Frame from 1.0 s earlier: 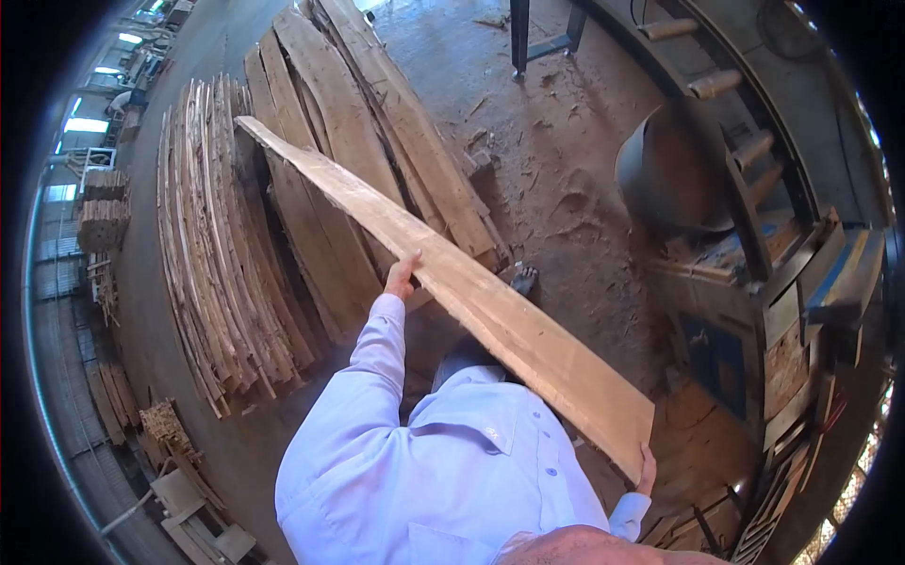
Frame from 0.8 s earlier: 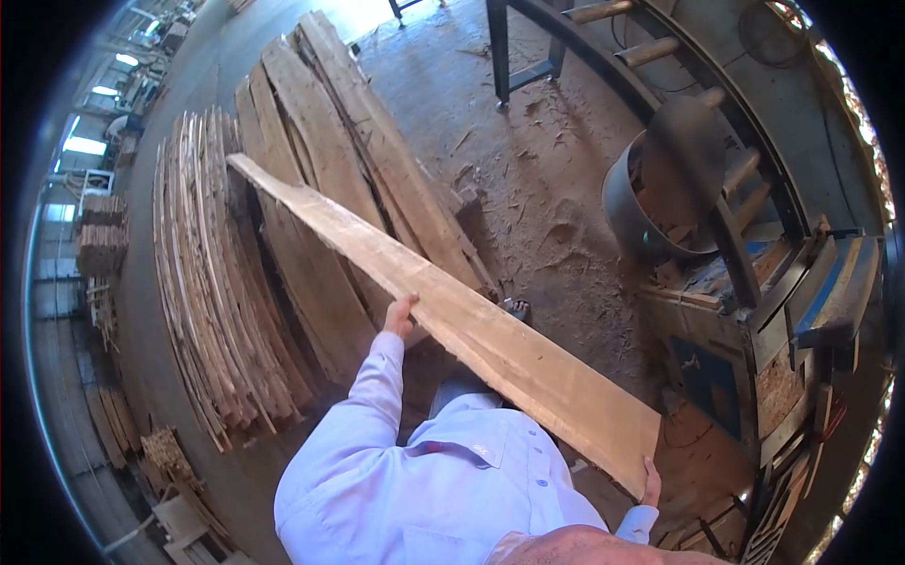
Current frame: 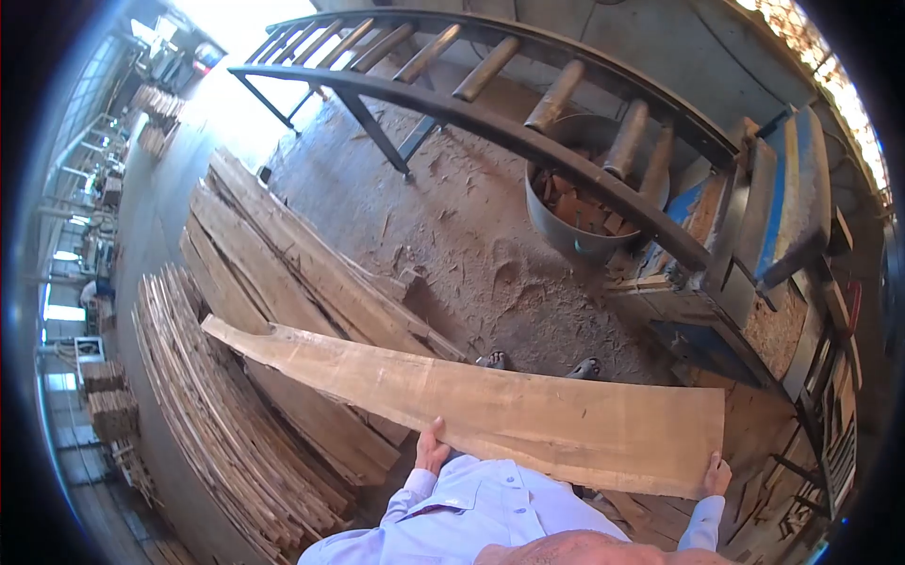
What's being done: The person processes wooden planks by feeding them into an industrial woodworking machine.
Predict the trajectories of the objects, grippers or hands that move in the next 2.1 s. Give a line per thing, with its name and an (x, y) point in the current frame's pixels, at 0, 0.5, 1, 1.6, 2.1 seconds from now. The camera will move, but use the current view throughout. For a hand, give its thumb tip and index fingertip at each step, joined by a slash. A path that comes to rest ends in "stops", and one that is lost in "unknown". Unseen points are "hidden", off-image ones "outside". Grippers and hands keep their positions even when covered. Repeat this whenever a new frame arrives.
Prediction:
long tapered wooden plank: (474, 403) (506, 343) (623, 232) (707, 262) (652, 145)
left hand: (441, 419)/(441, 410) (495, 371)/(500, 361) (583, 235)/(583, 228) (594, 191)/(580, 206) (584, 103)/(560, 95)
right hand: (717, 453)/(714, 465) (717, 457)/(709, 461) (746, 470)/(737, 461) (781, 417)/(761, 407) (799, 314)/(787, 306)

